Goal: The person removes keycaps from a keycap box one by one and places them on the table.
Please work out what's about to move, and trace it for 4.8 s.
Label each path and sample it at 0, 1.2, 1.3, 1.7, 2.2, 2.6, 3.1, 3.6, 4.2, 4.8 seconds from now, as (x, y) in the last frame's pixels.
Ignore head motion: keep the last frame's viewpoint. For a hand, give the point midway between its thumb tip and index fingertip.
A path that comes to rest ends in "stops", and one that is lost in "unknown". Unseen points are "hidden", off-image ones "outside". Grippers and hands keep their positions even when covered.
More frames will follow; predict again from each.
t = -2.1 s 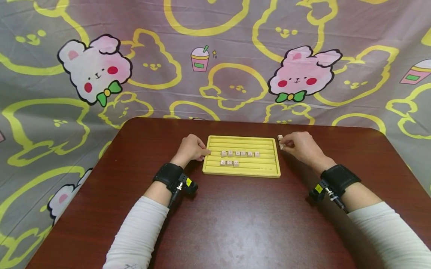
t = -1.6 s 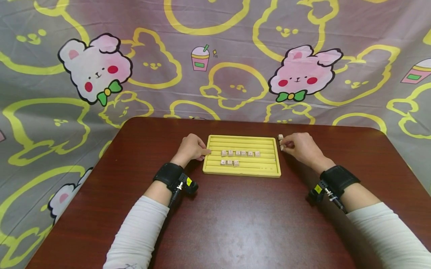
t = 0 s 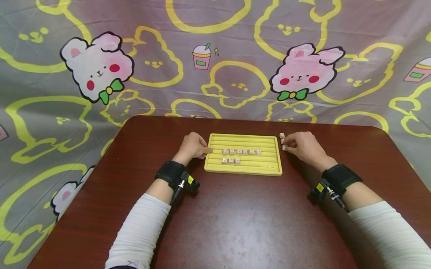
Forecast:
right hand: (272, 146) (257, 156) (254, 157) (246, 161) (236, 163) (231, 162) (227, 162) stops

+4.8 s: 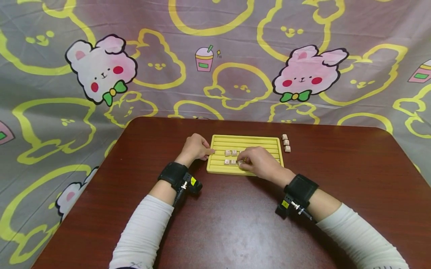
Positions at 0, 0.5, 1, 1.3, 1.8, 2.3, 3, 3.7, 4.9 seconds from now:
small beige keycap: (240, 162) (241, 162) (245, 162) (247, 161) (254, 160) (261, 157) (274, 153) (284, 151) (289, 152)
right hand: (228, 163) (231, 163) (233, 160) (235, 160) (241, 159) (250, 157) (261, 153) (270, 151) (276, 151)

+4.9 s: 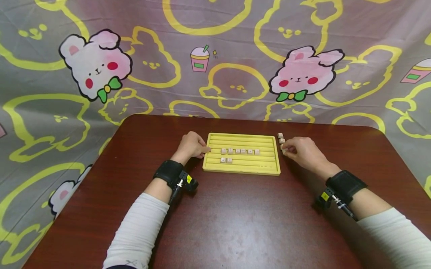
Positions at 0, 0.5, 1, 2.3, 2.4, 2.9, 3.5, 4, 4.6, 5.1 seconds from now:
right hand: (272, 150) (271, 152) (271, 152) (268, 154) (264, 156) (248, 161) (233, 164) (227, 164) (222, 160) (218, 161)

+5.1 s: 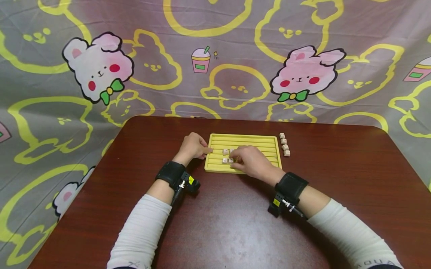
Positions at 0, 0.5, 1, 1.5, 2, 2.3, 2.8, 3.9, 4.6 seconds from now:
small beige keycap: (231, 161) (231, 160) (231, 161) (231, 161) (233, 161) (234, 161) (238, 161) (253, 160) (261, 158)
right hand: (219, 162) (218, 162) (219, 162) (219, 162) (222, 162) (225, 162) (228, 162) (243, 160) (250, 157)

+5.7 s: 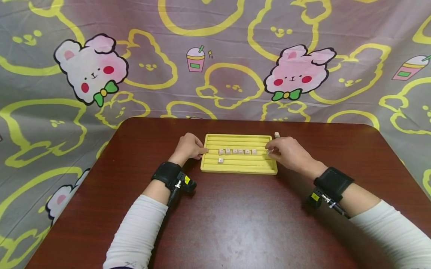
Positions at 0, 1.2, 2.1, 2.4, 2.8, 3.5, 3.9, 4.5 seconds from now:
small beige keycap: (267, 152) (279, 152) (283, 158) stops
right hand: (256, 152) (267, 152) (270, 157) stops

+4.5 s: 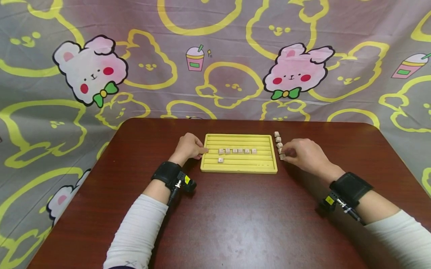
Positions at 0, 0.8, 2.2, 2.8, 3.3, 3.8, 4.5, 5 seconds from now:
right hand: (271, 155) (248, 162) (214, 163) (210, 162) (209, 161) (209, 160) (211, 159) (214, 158)

